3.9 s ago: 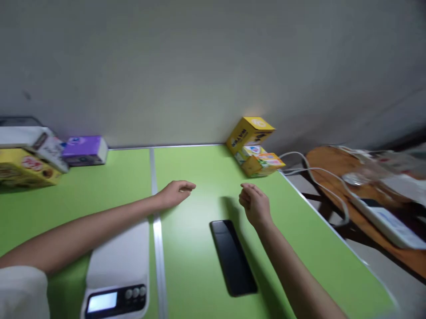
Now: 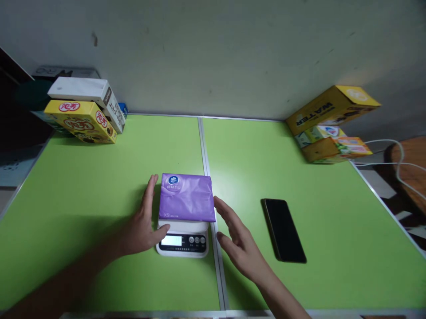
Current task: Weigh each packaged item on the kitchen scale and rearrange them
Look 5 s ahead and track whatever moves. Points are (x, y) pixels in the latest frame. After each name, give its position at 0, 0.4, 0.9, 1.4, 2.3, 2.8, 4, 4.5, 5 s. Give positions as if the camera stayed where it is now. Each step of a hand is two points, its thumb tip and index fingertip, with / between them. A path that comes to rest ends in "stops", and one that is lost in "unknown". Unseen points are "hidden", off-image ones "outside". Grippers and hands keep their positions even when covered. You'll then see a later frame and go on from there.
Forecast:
purple tissue pack: (187, 198) (188, 198) (265, 191) (346, 193) (366, 122) (360, 124) (354, 125) stops
left hand: (165, 223)/(150, 177) (172, 220)/(171, 171) (245, 216)/(254, 172) (330, 217)/(355, 174) (276, 166)/(283, 157) (276, 167)/(282, 157) (275, 167)/(283, 157) (266, 172)/(281, 165) (185, 170)/(192, 166)
right hand: (216, 231)/(213, 199) (215, 231)/(213, 198) (328, 236)/(294, 198) (390, 208)/(360, 204) (410, 124)/(404, 131) (410, 126)/(405, 126) (425, 125)/(421, 122) (309, 165)/(305, 164) (209, 184)/(202, 183)

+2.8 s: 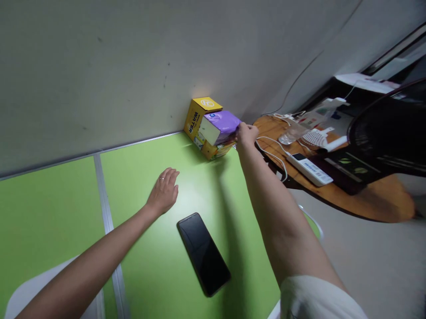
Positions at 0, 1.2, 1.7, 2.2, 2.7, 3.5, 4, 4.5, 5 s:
yellow snack box with red logo: outside outside outside outside outside outside outside outside (19, 312)
left hand: (176, 185)/(179, 173) (176, 185)/(179, 173) (168, 195)/(177, 183) (27, 267)/(45, 251) outside outside outside outside outside
right hand: (236, 124)/(235, 125) (241, 122)/(239, 120) (177, 186)/(176, 185) (25, 299)/(43, 283) outside outside outside/(7, 306) outside/(62, 264) outside/(46, 300)

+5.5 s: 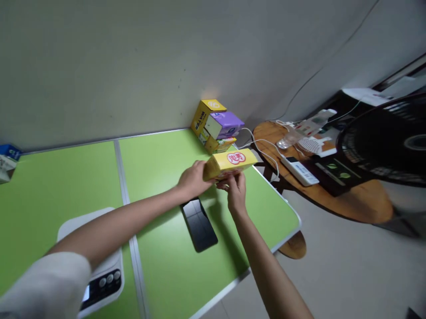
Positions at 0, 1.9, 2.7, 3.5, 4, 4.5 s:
yellow snack box with red logo: (230, 164) (229, 145) stops
white Super Meal box: (5, 168) (5, 168) (5, 168) outside (84, 199) (111, 218)
left hand: (213, 181)/(209, 166) (214, 166)/(215, 157) (80, 209)/(92, 188) outside outside/(6, 168) (6, 287)/(47, 209)
right hand: (227, 173)/(229, 174) (237, 159)/(239, 161) (67, 216)/(63, 212) (14, 220)/(2, 222) (7, 244)/(32, 183) (80, 266)/(93, 200)

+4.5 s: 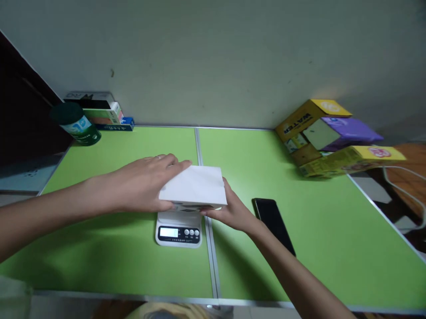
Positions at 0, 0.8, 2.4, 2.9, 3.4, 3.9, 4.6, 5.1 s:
white Super Meal box: (193, 189) (188, 188) (396, 175) (398, 175) (352, 176) stops
dark green round canister: (76, 124) (76, 124) (76, 124) (76, 124) (76, 124) (76, 124) (78, 125) (92, 135)
left hand: (169, 203)/(189, 164) (161, 213)/(166, 181) (342, 196)/(322, 170) (343, 195)/(321, 169) (312, 197)/(305, 173) (203, 186)/(215, 173) (98, 137)/(66, 134) (110, 146)/(85, 138)
right hand: (200, 212)/(205, 169) (205, 213)/(203, 180) (396, 193)/(370, 188) unknown

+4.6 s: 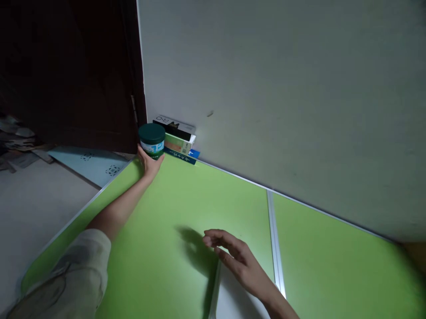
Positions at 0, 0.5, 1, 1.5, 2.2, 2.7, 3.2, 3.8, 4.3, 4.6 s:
dark green round canister: (152, 141) (167, 160) outside outside outside outside hidden outside outside outside
left hand: (162, 157)/(138, 144) (174, 176)/(154, 157) outside/(262, 259) outside/(242, 247) outside/(238, 245) outside outside outside outside outside
right hand: (215, 246)/(204, 236) (244, 274)/(234, 254) outside/(275, 290) outside/(325, 303) outside/(339, 313) outside unknown

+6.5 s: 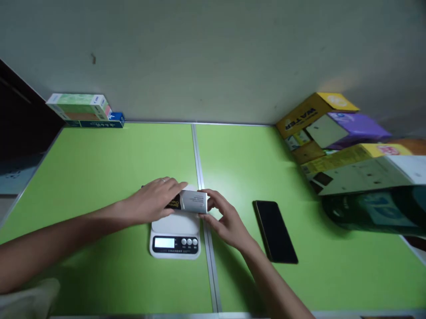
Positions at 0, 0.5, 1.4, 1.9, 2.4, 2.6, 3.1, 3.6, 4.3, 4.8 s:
silver toothpaste box: (175, 199) (173, 203) (174, 203) (221, 177) (299, 145) (297, 135) (294, 131) (266, 136) stops
light green and white toothpaste box: (78, 106) (78, 106) (78, 106) (78, 106) (78, 106) (78, 106) (78, 106) (78, 106) (72, 110) (123, 170)
left hand: (180, 211)/(192, 188) (153, 217)/(160, 185) (145, 209)/(153, 190) (171, 182)/(179, 165) (202, 187)/(209, 180) (197, 190)/(203, 182) (192, 185)/(200, 177) (141, 148)/(146, 138) (95, 122)/(93, 103) (148, 182)/(155, 153)
right hand: (203, 214)/(199, 193) (210, 220)/(210, 194) (200, 219)/(195, 198) (240, 200)/(240, 188) (295, 158)/(298, 155) (291, 148)/(295, 146) (293, 144)/(293, 142) (179, 159)/(174, 159) (126, 176)/(118, 175) (161, 191)/(160, 155)

